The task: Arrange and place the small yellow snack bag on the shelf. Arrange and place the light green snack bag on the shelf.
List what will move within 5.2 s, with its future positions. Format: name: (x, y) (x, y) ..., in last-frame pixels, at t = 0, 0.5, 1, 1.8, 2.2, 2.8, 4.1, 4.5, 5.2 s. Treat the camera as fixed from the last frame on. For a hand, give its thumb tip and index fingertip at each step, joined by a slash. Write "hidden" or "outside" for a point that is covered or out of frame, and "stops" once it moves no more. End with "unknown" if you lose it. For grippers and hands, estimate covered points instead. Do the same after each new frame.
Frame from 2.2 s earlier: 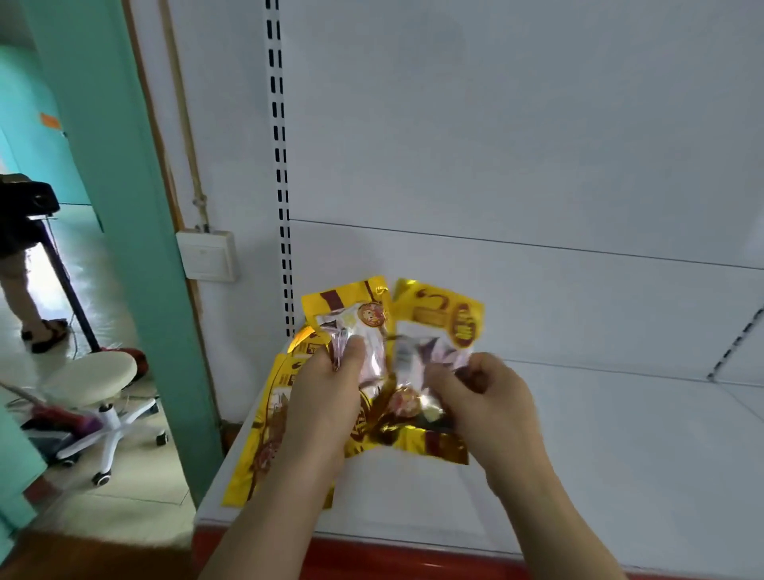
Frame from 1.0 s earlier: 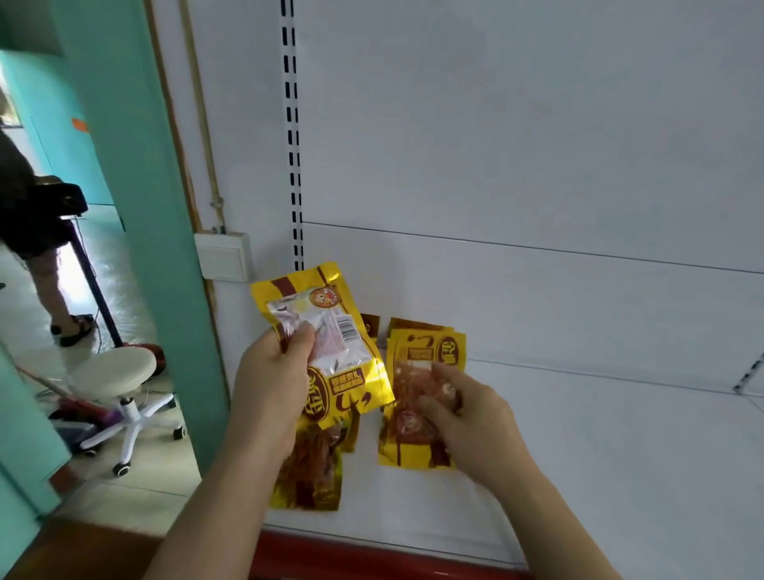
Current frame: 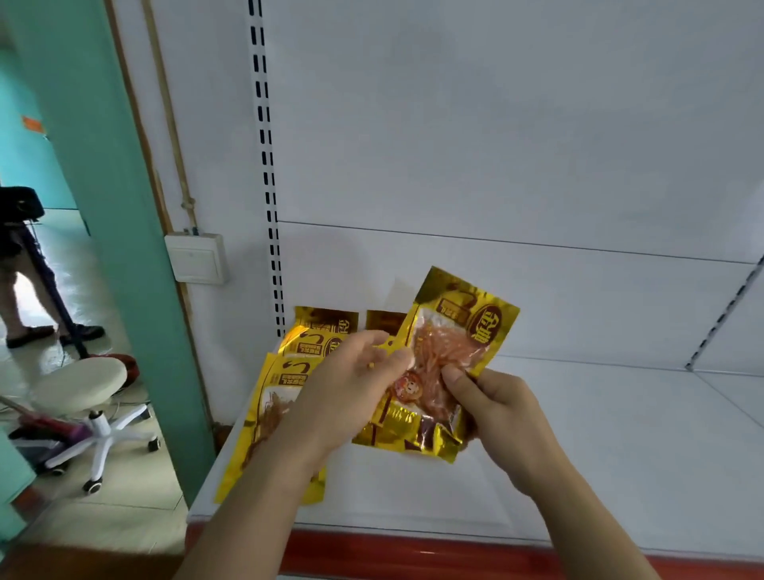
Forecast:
small yellow snack bag: (442, 361) (404, 419) (395, 426) hidden hidden hidden hidden hidden hidden
left hand: (408, 343)/(399, 333) (399, 407)/(383, 392) (396, 424)/(395, 381) outside outside outside outside outside outside
right hand: (444, 366)/(448, 409) (407, 432)/(406, 404) (408, 442)/(416, 386) outside outside outside outside outside outside

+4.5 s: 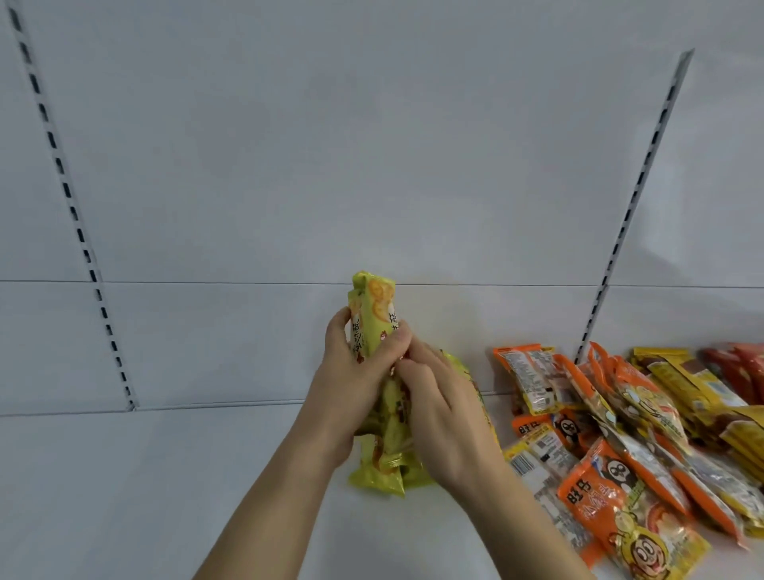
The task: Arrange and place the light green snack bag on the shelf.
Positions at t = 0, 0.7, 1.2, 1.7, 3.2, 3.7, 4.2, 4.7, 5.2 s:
light green snack bag: (400, 425) (361, 376) (108, 443) outside outside stops
light green snack bag: (377, 335) (324, 405) (64, 508) outside outside outside outside outside outside
light green snack bag: (358, 353) (300, 410) outside outside outside outside outside outside outside
left hand: (409, 323)/(370, 302) (332, 370)/(310, 342) (75, 442)/(42, 390) outside outside outside outside outside outside
right hand: (407, 352)/(372, 329) (372, 372)/(357, 337) (108, 459)/(134, 417) outside outside outside outside outside outside

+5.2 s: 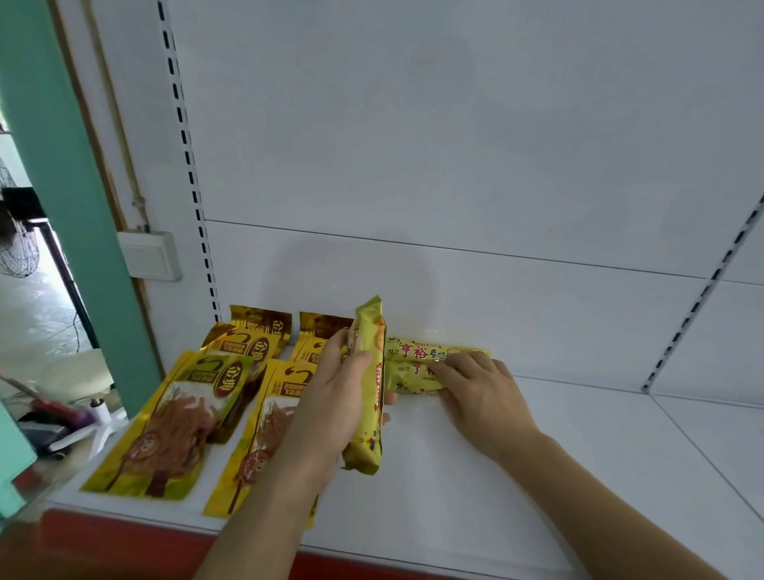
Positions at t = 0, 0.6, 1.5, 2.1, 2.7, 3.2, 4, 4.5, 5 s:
light green snack bag: (368, 383) (392, 390) (451, 388) (428, 396) (439, 396) stops
left hand: (367, 348)/(370, 324) (402, 357)/(376, 319) (449, 381)/(457, 361) (415, 389)/(416, 368) (439, 392)/(421, 357) outside outside outside outside
right hand: (447, 392)/(435, 365) (436, 385)/(429, 367) (487, 391)/(485, 363) (447, 413)/(445, 391) (489, 400)/(504, 368) outside outside outside outside

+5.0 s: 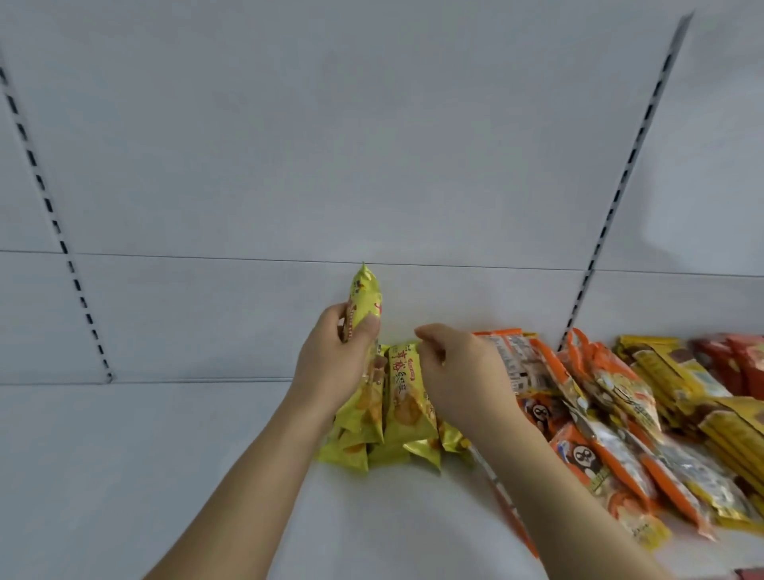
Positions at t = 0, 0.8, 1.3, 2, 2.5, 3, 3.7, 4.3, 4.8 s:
light green snack bag: hidden hidden (358, 372) (226, 400) outside outside outside outside outside
light green snack bag: (408, 395) (319, 347) (283, 383) (201, 457) outside outside outside outside outside
light green snack bag: (363, 317) (299, 377) (252, 390) (161, 477) outside outside outside outside outside
left hand: (374, 309)/(362, 303) (337, 314)/(344, 331) (272, 331)/(265, 324) (186, 378)/(168, 341) outside outside outside outside outside
right hand: (419, 338)/(414, 324) (336, 338)/(326, 346) (350, 377)/(370, 361) (212, 430)/(231, 370) outside outside outside outside outside

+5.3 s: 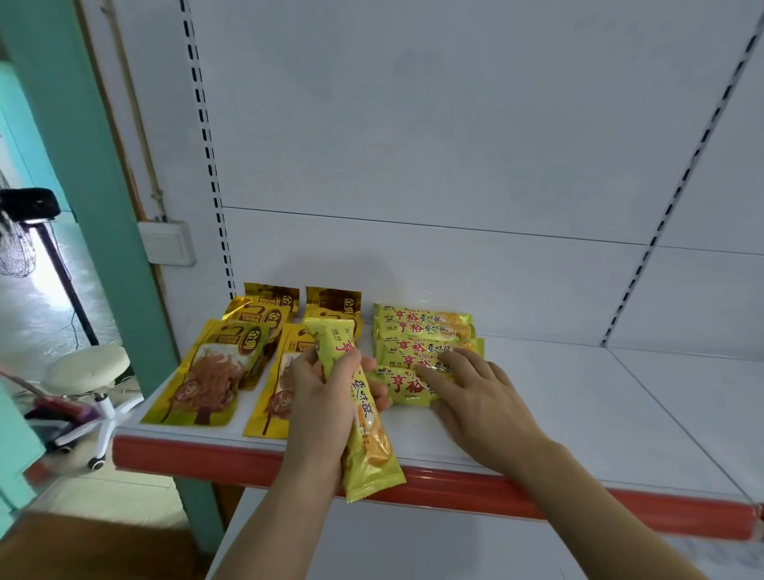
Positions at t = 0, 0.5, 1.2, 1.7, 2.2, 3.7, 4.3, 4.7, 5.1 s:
light green snack bag: (357, 407) (407, 368) (421, 412) (421, 413) (421, 413) hidden hidden hidden hidden
left hand: (357, 349)/(351, 344) (398, 334)/(389, 328) (400, 385)/(378, 359) (400, 392)/(379, 367) (618, 430)/(581, 393) outside outside outside outside
right hand: (437, 404)/(425, 366) (411, 413)/(422, 365) (451, 433)/(437, 391) (464, 419)/(462, 373) (674, 471)/(673, 420) outside outside outside outside

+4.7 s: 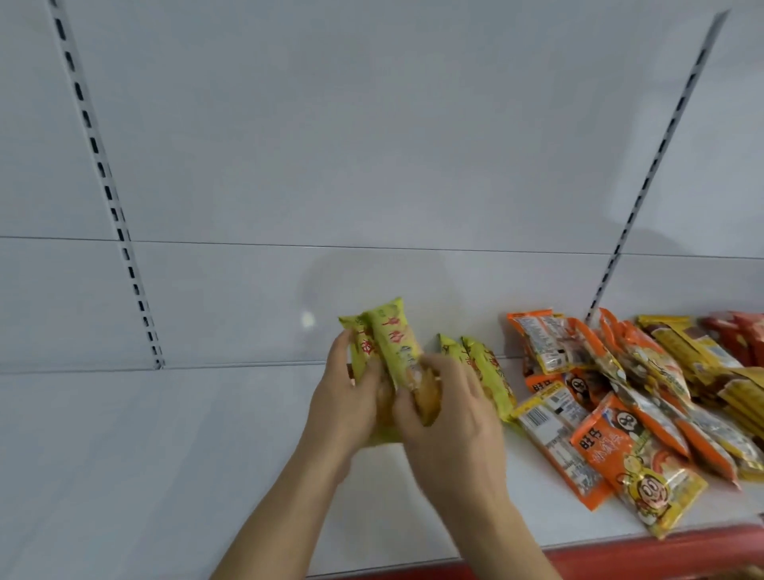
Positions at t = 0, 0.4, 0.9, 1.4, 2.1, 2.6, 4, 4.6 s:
light green snack bag: (364, 377) (381, 388) (356, 402) (350, 408) (369, 417) (357, 421) hidden outside
light green snack bag: (401, 356) (387, 381) (373, 391) (355, 381) (361, 389) (341, 392) outside outside
light green snack bag: (456, 356) (456, 366) (433, 373) (388, 362) (400, 383) (379, 382) outside outside
light green snack bag: (489, 377) (489, 377) (489, 377) (489, 377) (474, 352) (450, 335) outside outside
left hand: (376, 346)/(359, 318) (395, 349)/(387, 340) (378, 366)/(367, 345) (401, 361)/(365, 340) (408, 368)/(333, 324) (389, 364)/(303, 325) outside outside
right hand: (400, 388)/(418, 358) (457, 381)/(455, 364) (444, 401)/(448, 394) (391, 418)/(386, 377) (467, 371)/(473, 344) (461, 359)/(463, 333) outside outside

